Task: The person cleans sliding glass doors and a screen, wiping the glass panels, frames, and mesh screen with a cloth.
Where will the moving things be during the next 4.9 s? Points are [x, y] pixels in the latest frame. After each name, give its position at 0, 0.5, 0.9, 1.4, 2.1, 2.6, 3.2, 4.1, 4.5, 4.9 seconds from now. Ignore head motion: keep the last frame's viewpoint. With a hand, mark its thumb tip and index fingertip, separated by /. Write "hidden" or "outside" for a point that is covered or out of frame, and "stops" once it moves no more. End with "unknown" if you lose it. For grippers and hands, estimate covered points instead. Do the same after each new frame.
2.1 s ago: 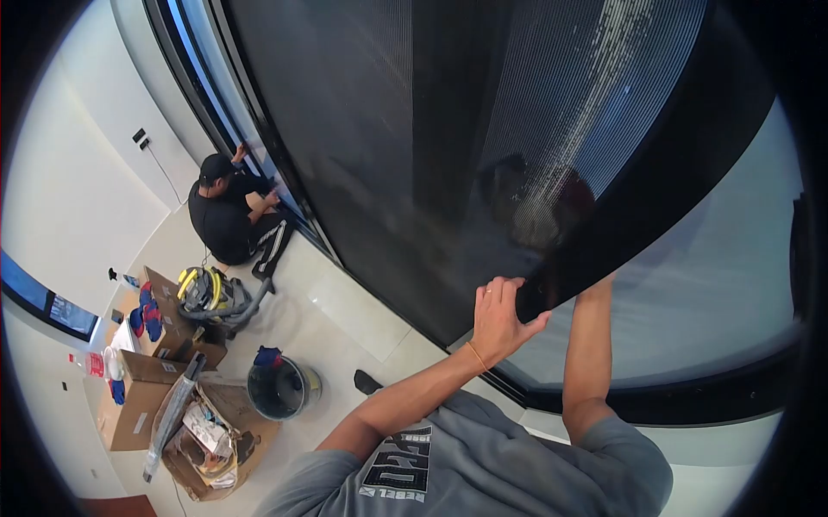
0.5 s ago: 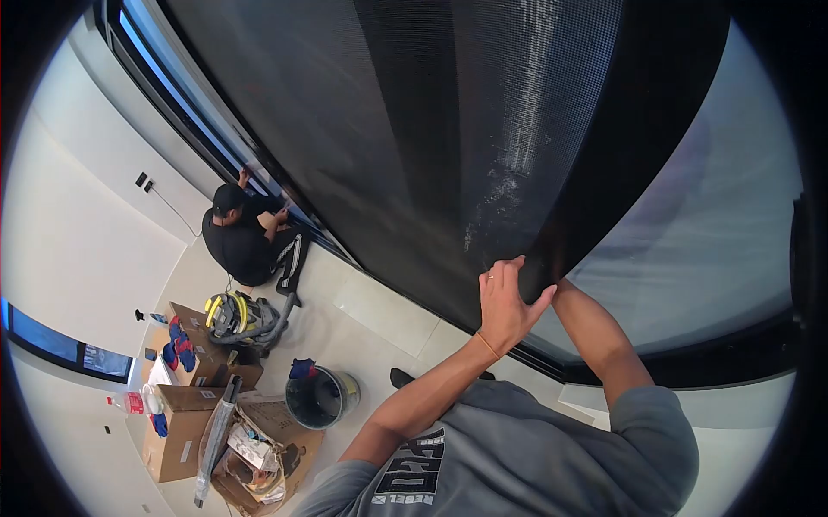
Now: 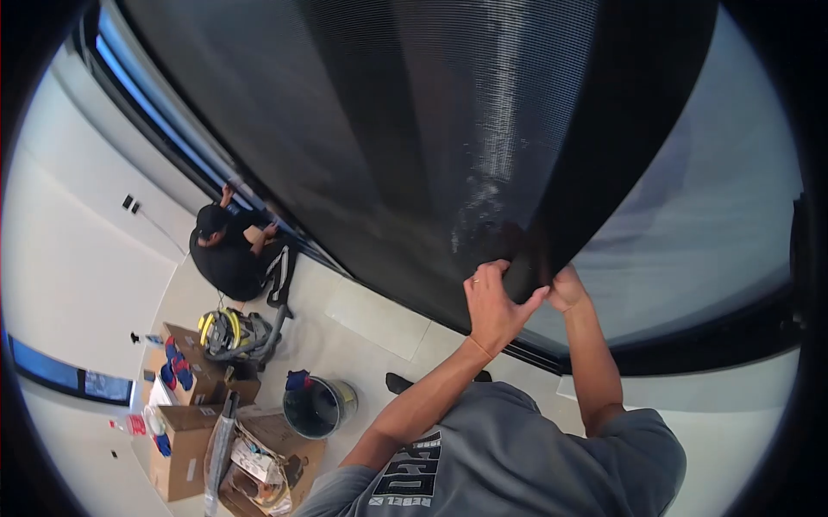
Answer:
red, blue and gray cloth: [502, 248] [646, 310] [578, 264] [705, 263] [618, 279] [633, 283] [464, 244] [385, 181] [377, 170] [402, 259]
black-framed sliding mesh screen door: [401, 162] [340, 87] [353, 62] [307, 88] [270, 82] [362, 125] [394, 180] stops
left hand: [541, 290]/[506, 263] [494, 302]/[471, 291] [555, 295]/[530, 265] [532, 258]/[477, 214] [462, 242]/[416, 205] [434, 248]/[419, 226] [325, 370]/[324, 372] [340, 421]/[341, 425] [302, 353]/[306, 357] [326, 306]/[334, 301]
right hand: [543, 253]/[526, 248] [667, 326]/[664, 314] [562, 277]/[562, 272] [700, 284]/[687, 273] [630, 294]/[619, 286] [604, 310]/[603, 289] [431, 259]/[437, 255] [386, 227]/[384, 214] [378, 222]/[374, 206] [410, 287]/[409, 276]

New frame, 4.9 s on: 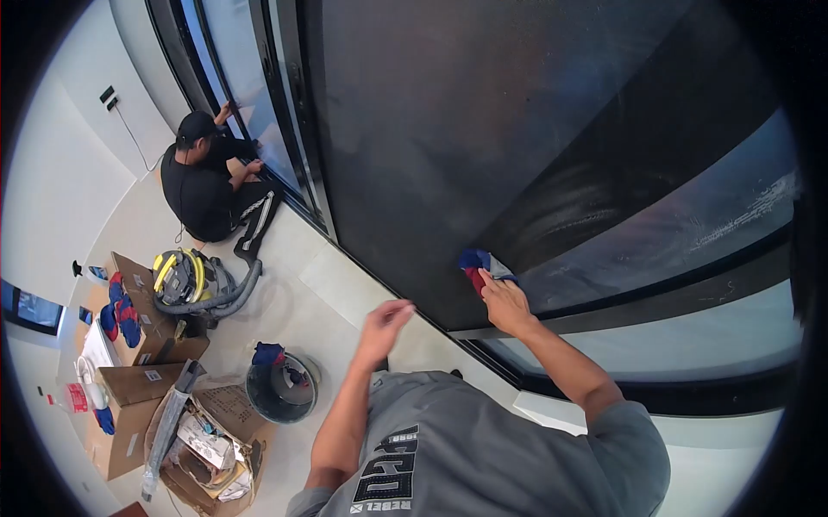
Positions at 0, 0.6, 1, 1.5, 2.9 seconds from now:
red, blue and gray cloth: [484, 270] [486, 266] [575, 49] [406, 149] [302, 12]
left hand: [408, 309]/[408, 303] [501, 264]/[482, 261] [600, 117]/[587, 58] [419, 144]/[406, 134] [318, 6]/[301, 6]
right hand: [487, 302]/[485, 290] [497, 324]/[496, 307] [522, 356]/[520, 362] [562, 231]/[560, 238] [547, 179]/[548, 186]

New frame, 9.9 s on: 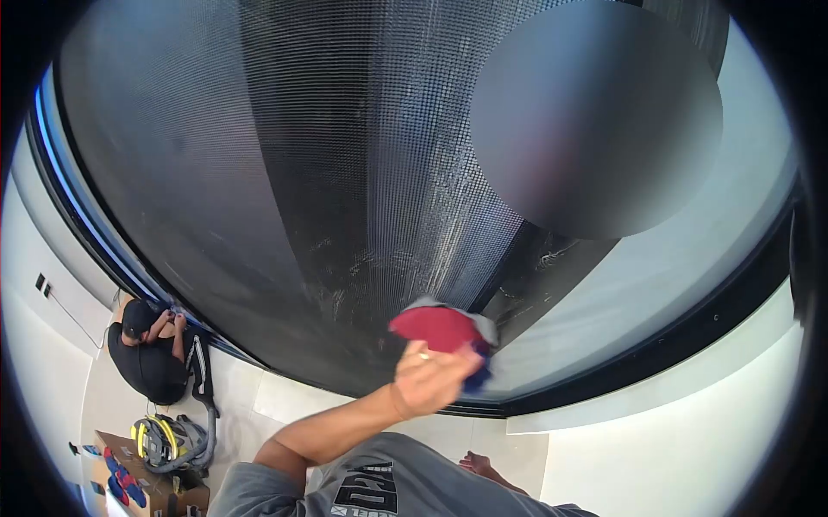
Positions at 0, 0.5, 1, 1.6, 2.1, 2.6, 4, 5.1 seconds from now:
red, blue and gray cloth: [444, 336] [566, 192] [440, 317] [255, 311] [265, 363] [392, 300] hidden hidden
black-framed sliding mesh screen door: [349, 194] [349, 194] [349, 194] [349, 194] [349, 194] [170, 162] [167, 44] [181, 28]
left hand: [457, 371]/[474, 356] [573, 255]/[605, 232] [448, 354]/[464, 335] [273, 315]/[256, 305] [242, 341]/[249, 333] [138, 259]/[133, 256] [138, 269]/[128, 259] [140, 277]/[135, 262]
right hand: [466, 451]/[462, 456] [464, 450]/[459, 455] [492, 453]/[488, 458] [420, 431]/[418, 432] [287, 357]/[284, 351] [395, 310]/[444, 280] unknown

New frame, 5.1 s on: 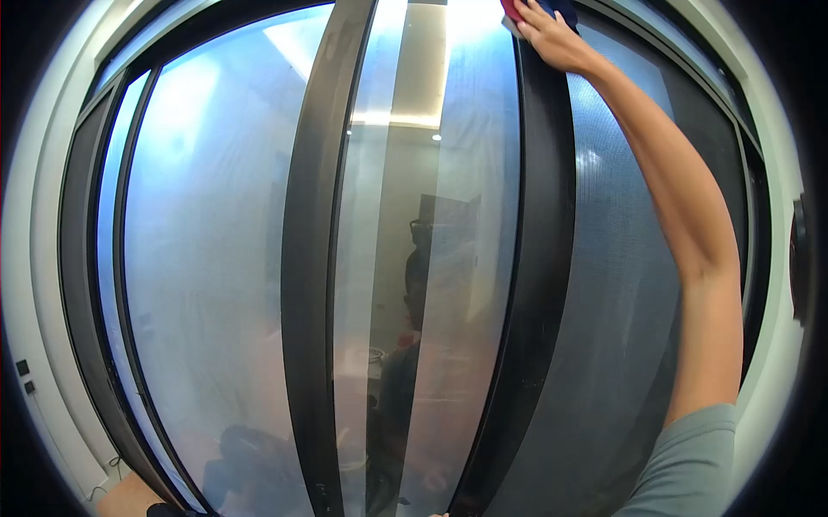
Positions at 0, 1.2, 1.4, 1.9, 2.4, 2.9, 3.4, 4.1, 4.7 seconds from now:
red, blue and gray cloth: [538, 16] [534, 461] [603, 382] [528, 464] [588, 349] [484, 508] [466, 516] [459, 484] [453, 459]
black-framed sliding mesh screen door: [627, 297] [615, 361] [602, 370] [593, 392] [568, 429] stops
left hand: outside/[448, 516] outside/[449, 514] outside/[445, 513] outside/[447, 516] outside/[445, 515] outside outside [454, 483]/[446, 477] [449, 467]/[444, 456]
right hand: [516, 22]/[518, 4] [513, 509]/[519, 473] [570, 436]/[583, 389] [504, 494]/[504, 474] [582, 370]/[577, 341] outside/[468, 516] outside outside outside

